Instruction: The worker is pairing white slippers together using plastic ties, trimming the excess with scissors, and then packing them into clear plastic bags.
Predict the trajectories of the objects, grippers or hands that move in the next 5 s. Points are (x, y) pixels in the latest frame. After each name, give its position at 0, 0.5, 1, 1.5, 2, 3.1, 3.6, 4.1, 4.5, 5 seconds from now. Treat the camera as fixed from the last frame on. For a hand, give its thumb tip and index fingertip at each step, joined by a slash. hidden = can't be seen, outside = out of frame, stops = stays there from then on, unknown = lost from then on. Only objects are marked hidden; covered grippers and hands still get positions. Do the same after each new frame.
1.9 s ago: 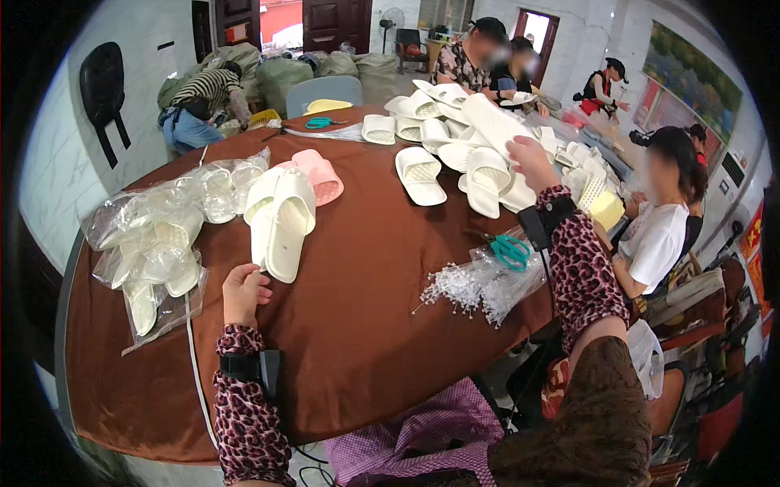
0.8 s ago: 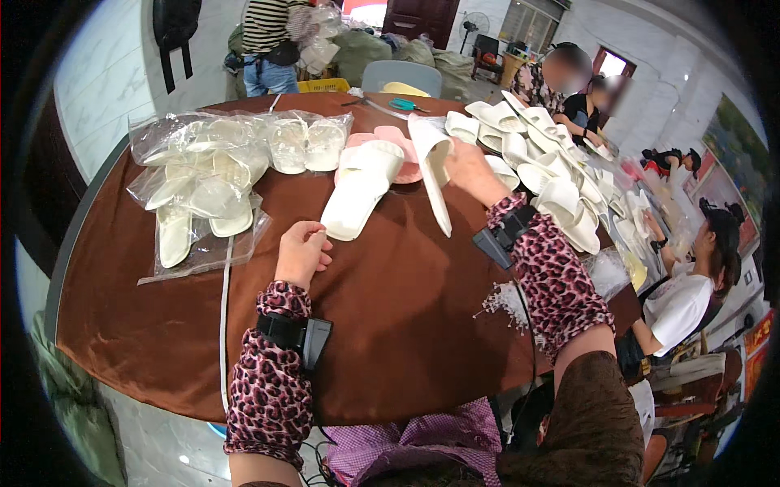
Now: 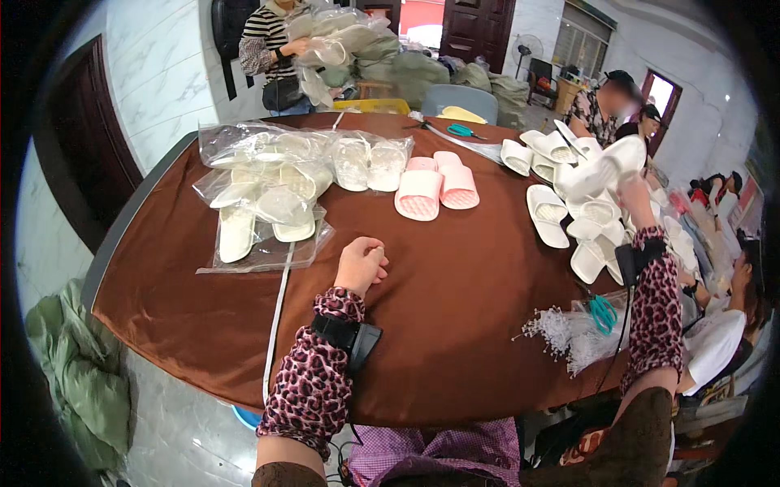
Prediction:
tied pair of white slippers: (601, 170) (601, 225) stops
pair of quilted white slippers: hidden hidden (398, 119) (398, 119) (426, 179) (440, 237) (492, 221) (539, 196) (548, 211) (548, 236)
clear plastic bag: hidden hidden (398, 121) (398, 121) (438, 175) (493, 236) (589, 226) (573, 183) (614, 154) (676, 170)
left hand: (380, 248)/(382, 246) (375, 249)/(377, 248) (383, 241)/(389, 250) (376, 239)/(370, 239) (372, 233)/(370, 237) (358, 250)/(360, 239) (374, 244)/(369, 236) (375, 246)/(371, 238) (377, 247)/(372, 239) (369, 243)/(367, 238)
right hand: (623, 176)/(626, 171) (534, 203)/(522, 186) (554, 207)/(540, 187) (469, 182)/(474, 167) (457, 199)/(461, 200) (478, 206)/(477, 217) (529, 144)/(524, 145) (588, 97)/(582, 93) (645, 95)/(641, 91) (730, 113)/(721, 104)

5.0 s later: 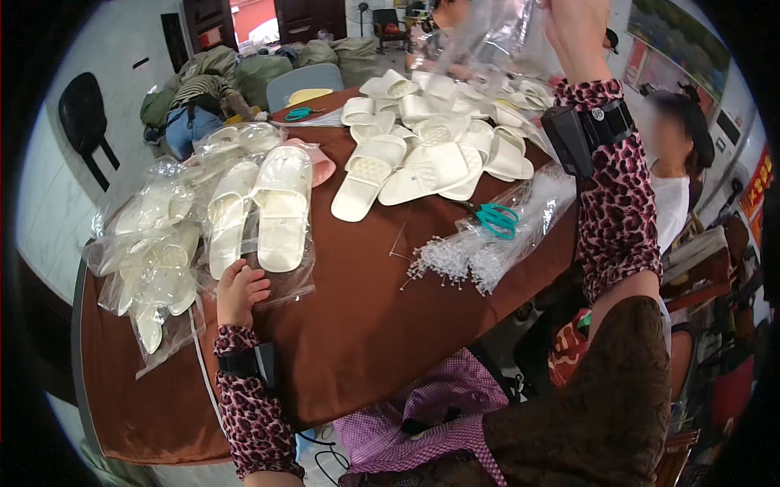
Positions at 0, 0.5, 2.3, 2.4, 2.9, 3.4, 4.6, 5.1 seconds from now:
pair of quilted white slippers: (401, 174) (401, 174) (401, 174) (409, 175) (409, 162) (376, 132) (286, 255) (344, 296)
clear plastic bag: (490, 43) (387, 112) (270, 348) stops
left hand: (244, 266)/(245, 260) (233, 261)/(235, 254) (329, 378)/(324, 338) (350, 364)/(349, 329) (298, 356)/(295, 326) (338, 378)/(337, 341) (362, 387)/(341, 347) (347, 371)/(342, 349)
right hand: outside outside/(434, 9) (450, 166)/(460, 151) (447, 167)/(458, 149) (451, 132)/(448, 123) (424, 73)/(416, 62) (341, 193)/(325, 179) (394, 272)/(385, 262)

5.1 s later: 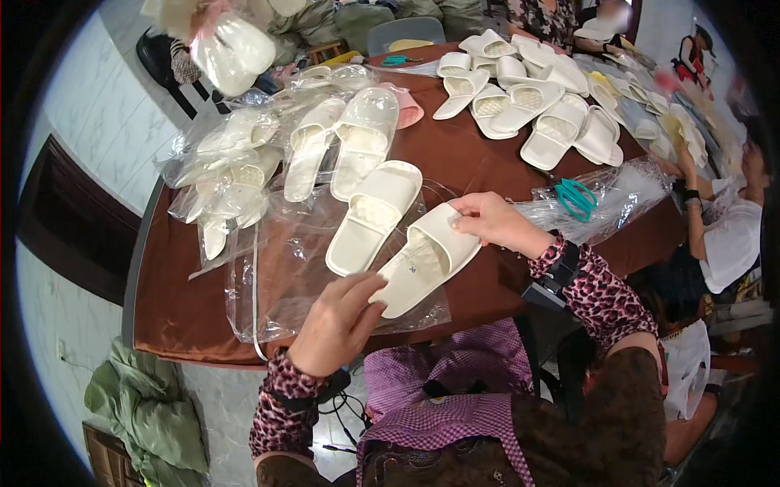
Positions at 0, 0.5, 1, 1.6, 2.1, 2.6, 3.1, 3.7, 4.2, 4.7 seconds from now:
teal scissors: (573, 196) (573, 196) (570, 192) (560, 193) (579, 198) (464, 304) (441, 283) (439, 282) (440, 282) (442, 300)
thin plastic tie: hidden hidden hidden hidden (394, 244) (390, 243) (389, 248) (383, 252) (373, 260) (194, 298)
left hand: (378, 308)/(380, 285) (392, 256)/(396, 238) (392, 259)/(391, 254) (379, 252)/(378, 247) (383, 252)/(382, 249) (374, 252)/(379, 248) (371, 261)/(378, 261) (367, 274)/(371, 271) (345, 274)/(349, 271) (185, 365)/(187, 355)
right hand: (456, 226)/(450, 215) (558, 210)/(559, 195) (570, 217)/(571, 201) (565, 206)/(572, 192) (583, 208)/(577, 187) (462, 324)/(434, 305) (438, 295)/(414, 287) (437, 293)/(412, 288) (437, 292)/(418, 288) (450, 309)/(427, 287)

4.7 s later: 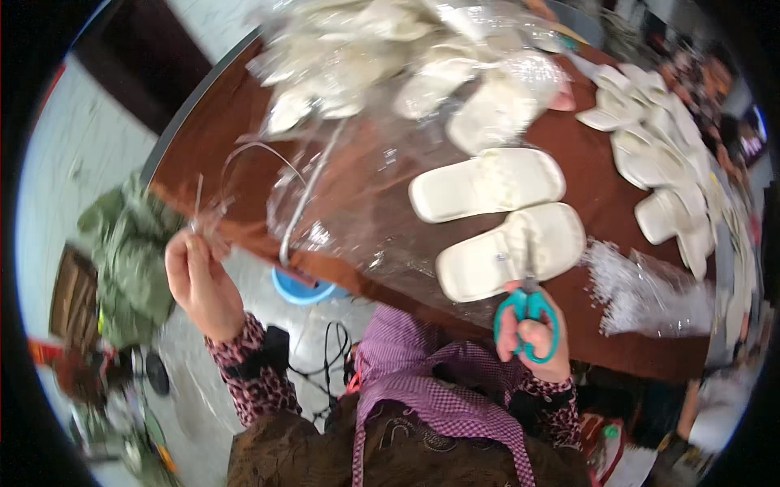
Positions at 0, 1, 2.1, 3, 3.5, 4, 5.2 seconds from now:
pair of large white slippers: (475, 97) (475, 97) (475, 97) (475, 97) (475, 97) (475, 97) (537, 89)
clear plastic bag: (469, 103) (469, 103) (469, 103) (469, 103) (469, 103) (469, 103) (536, 86)
teal scissors: (526, 314) (529, 308) (669, 292) (652, 282) (661, 295) stops
left hand: (189, 241)/(197, 230) (281, 252)/(280, 245) (222, 225)/(220, 205) (430, 265)/(438, 248) (438, 264)/(443, 247) (440, 268)/(449, 249) (439, 277)/(447, 257)
right hand: (524, 326)/(509, 285) (533, 326)/(511, 288) (658, 300)/(675, 276) (650, 287)/(657, 277) (648, 235)/(652, 221) (588, 104)/(589, 94) (611, 62)/(612, 69)

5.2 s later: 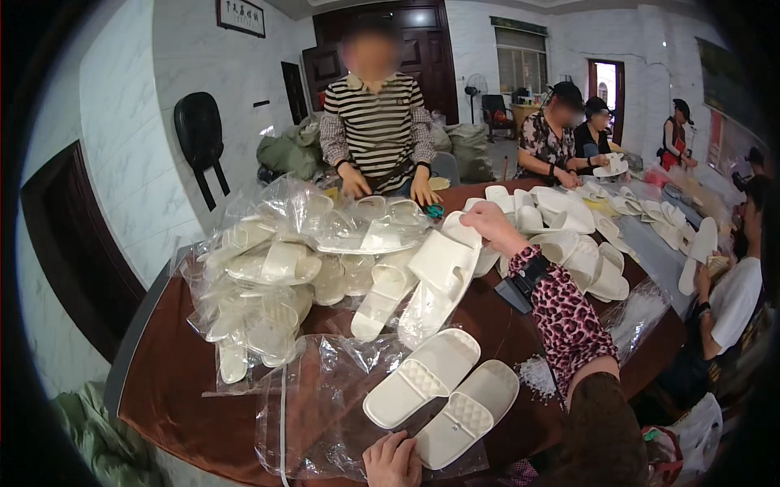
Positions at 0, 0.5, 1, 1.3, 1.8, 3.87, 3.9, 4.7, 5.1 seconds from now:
pair of quilted white slippers: (444, 396) (444, 396) (444, 396) (444, 396) (444, 396) (444, 396) (444, 396) (437, 398) (463, 382)
pair of large white slippers: (417, 282) (478, 278) (498, 299) (491, 303) (500, 282) (533, 294) stops
clear plastic bag: (414, 285) (478, 280) (507, 295) (500, 298) (516, 268) (379, 399) stops
left hand: (413, 454)/(411, 440) (411, 455)/(410, 441) (406, 451)/(404, 438) (403, 453)/(402, 441) (407, 449)/(407, 437) (276, 457)/(243, 431) (273, 459)/(239, 433) (379, 447)/(360, 427) (372, 452)/(357, 430)
right hand: (463, 218)/(466, 222) (523, 203)/(525, 208) (567, 243)/(576, 261) (549, 251)/(563, 257) (554, 206)/(555, 208) (475, 378)/(465, 380) (472, 384)/(463, 386) (458, 366)/(468, 369) (488, 350)/(487, 346)

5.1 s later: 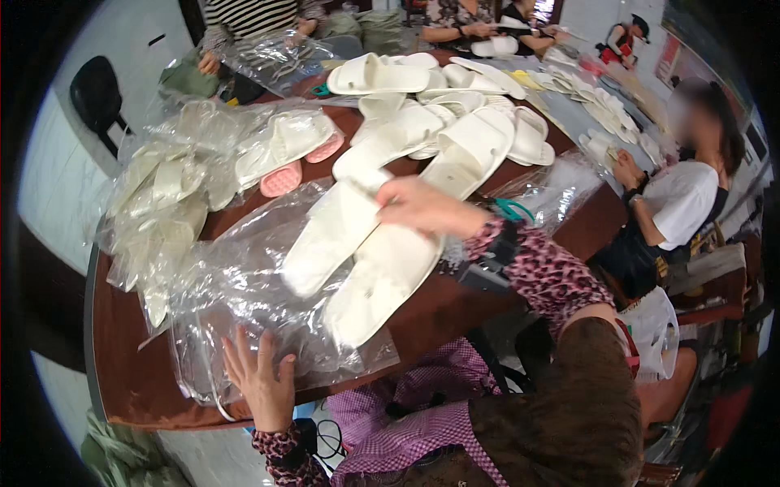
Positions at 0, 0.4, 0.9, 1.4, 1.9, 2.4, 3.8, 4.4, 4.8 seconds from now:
pair of quilted white slippers: (360, 259) (395, 113) (286, 290) stops
pair of large white slippers: (433, 146) (433, 146) (433, 146) (428, 158) (405, 92) (298, 134) (413, 254) stops
teal scissors: (511, 211) (511, 211) (511, 211) (511, 211) (511, 211) (511, 211) (505, 217) (533, 214) (481, 282)
left hand: (287, 356)/(265, 335) (300, 356)/(279, 330) (307, 389)/(306, 375) (354, 362)/(347, 340) (352, 365)/(336, 325) (225, 190)/(241, 151) (385, 270)/(383, 269) (385, 276)/(385, 274) (383, 266)/(386, 267)
right hand: (383, 220)/(383, 215) (478, 88)/(471, 84) (324, 205)/(325, 190) (477, 127)/(489, 130) (417, 25)/(435, 26) outside (515, 220)/(515, 206) (536, 225)/(527, 203) (513, 294)/(453, 278)

